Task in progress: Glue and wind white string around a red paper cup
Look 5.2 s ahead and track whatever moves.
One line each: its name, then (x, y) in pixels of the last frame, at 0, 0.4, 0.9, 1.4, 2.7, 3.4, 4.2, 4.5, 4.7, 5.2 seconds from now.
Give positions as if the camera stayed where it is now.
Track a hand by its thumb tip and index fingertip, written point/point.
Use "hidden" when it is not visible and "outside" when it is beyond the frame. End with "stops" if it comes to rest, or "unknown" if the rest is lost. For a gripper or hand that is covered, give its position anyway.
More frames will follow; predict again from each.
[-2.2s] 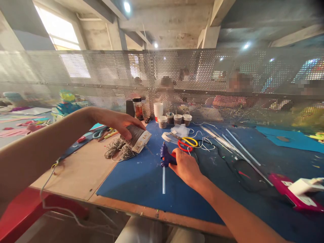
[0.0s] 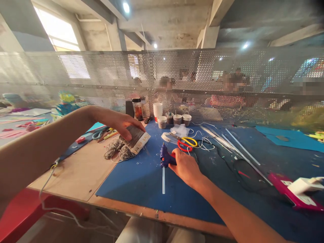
twine-wrapped paper cup: (137, 139) (136, 139) (136, 138) (137, 138) (148, 139) (148, 139) (148, 137) (148, 135) (148, 134) (150, 134)
left hand: (131, 139)/(144, 134) (130, 139)/(143, 133) (129, 138)/(143, 133) (131, 137)/(144, 133) (141, 149)/(153, 134) (144, 148)/(153, 134) (146, 146)/(151, 131) (148, 144)/(149, 130) (150, 143)/(148, 129) (152, 143)/(148, 128)

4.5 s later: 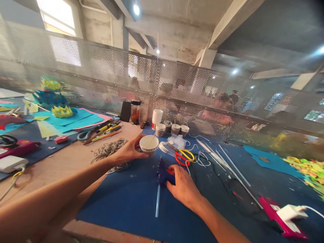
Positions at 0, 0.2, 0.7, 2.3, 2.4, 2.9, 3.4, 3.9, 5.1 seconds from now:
twine-wrapped paper cup: (148, 145) (149, 144) (151, 144) (147, 127) (146, 127) (150, 128) stops
blue hot glue gun: (164, 174) (164, 175) (164, 175) (165, 176) (165, 176) (166, 174) (167, 173) (163, 176) (155, 192)
left hand: (149, 156)/(150, 139) (150, 155)/(150, 138) (153, 155)/(150, 137) (151, 132)/(148, 125) (150, 128)/(147, 124) (156, 125)/(158, 126) (150, 131)/(148, 123) (140, 149)/(139, 145) (136, 143)/(138, 139)

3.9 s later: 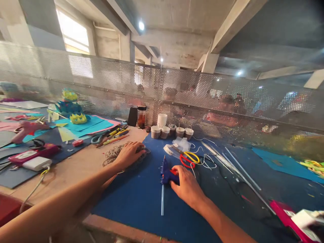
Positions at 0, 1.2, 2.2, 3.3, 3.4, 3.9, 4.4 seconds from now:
blue hot glue gun: (167, 174) (157, 194) (188, 181) (182, 185) (181, 185) (150, 234) (150, 234)
left hand: (146, 151)/(145, 148) (142, 146)/(144, 142) (136, 143)/(139, 140) (132, 150)/(131, 147) (132, 150)/(132, 146) (128, 144)/(128, 142) (125, 147)/(130, 143)
right hand: (173, 181)/(171, 171) (173, 177)/(172, 168) (197, 170)/(198, 166) (193, 174)/(194, 170) (193, 173)/(194, 170) (161, 165)/(159, 163) (146, 156)/(144, 155)

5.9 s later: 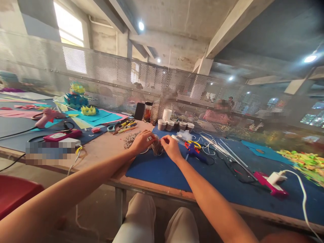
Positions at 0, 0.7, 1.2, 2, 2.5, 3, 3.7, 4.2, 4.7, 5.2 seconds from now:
tangled bundle of brown twine: (156, 146) (154, 145) (150, 144) (150, 145) (149, 147) (152, 149) (156, 148) (154, 147) (156, 147) (158, 146)
left hand: (156, 138)/(155, 139) (149, 132)/(149, 131) (143, 128)/(142, 127) (147, 129)/(144, 130) (148, 130)/(147, 130) (150, 137)/(152, 132) (155, 144)/(156, 139) (155, 138)/(153, 139) (154, 136)/(152, 136) (154, 135)/(153, 133)
right hand: (162, 139)/(161, 141) (167, 135)/(169, 139) (183, 125)/(177, 128) (189, 123)/(184, 121) (154, 144)/(152, 139) (157, 147)/(153, 145) (163, 142)/(159, 140) (157, 142)/(157, 140) (163, 137)/(160, 139) (176, 129)/(172, 134)

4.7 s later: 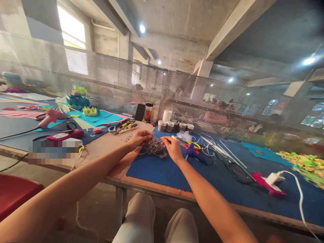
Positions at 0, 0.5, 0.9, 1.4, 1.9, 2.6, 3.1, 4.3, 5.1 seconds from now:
tangled bundle of brown twine: (156, 147) (158, 147) (159, 148) (158, 149) (160, 149) (162, 146) (163, 144) (162, 143) (158, 145)
left hand: (154, 136)/(152, 137) (154, 136)/(153, 133) (158, 144)/(159, 143) (159, 140)/(158, 143) (159, 141)/(157, 143) (167, 133)/(166, 136) (164, 128)/(164, 132) (161, 127)/(159, 132) (157, 126)/(157, 130)
right hand: (162, 138)/(160, 140) (176, 130)/(172, 135) (175, 130)/(172, 133) (159, 142)/(159, 140) (168, 135)/(165, 137) (167, 135)/(166, 136) (178, 129)/(175, 131) (207, 123)/(198, 124) (162, 145)/(167, 146)

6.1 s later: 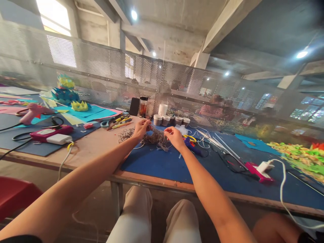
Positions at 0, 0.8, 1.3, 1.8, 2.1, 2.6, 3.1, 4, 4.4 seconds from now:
left hand: (151, 120)/(152, 122) (158, 128)/(159, 125) (157, 129)/(157, 129) (161, 128)/(161, 130) (160, 127)/(159, 128) (158, 124)/(156, 126) (162, 129)/(161, 130) stops
right hand: (165, 132)/(165, 132) (177, 123)/(176, 121) (177, 124)/(175, 122) (160, 133)/(160, 131) (167, 126)/(165, 130) (168, 124)/(168, 122) (170, 124)/(168, 126) (188, 117)/(184, 115) (162, 134)/(164, 132)

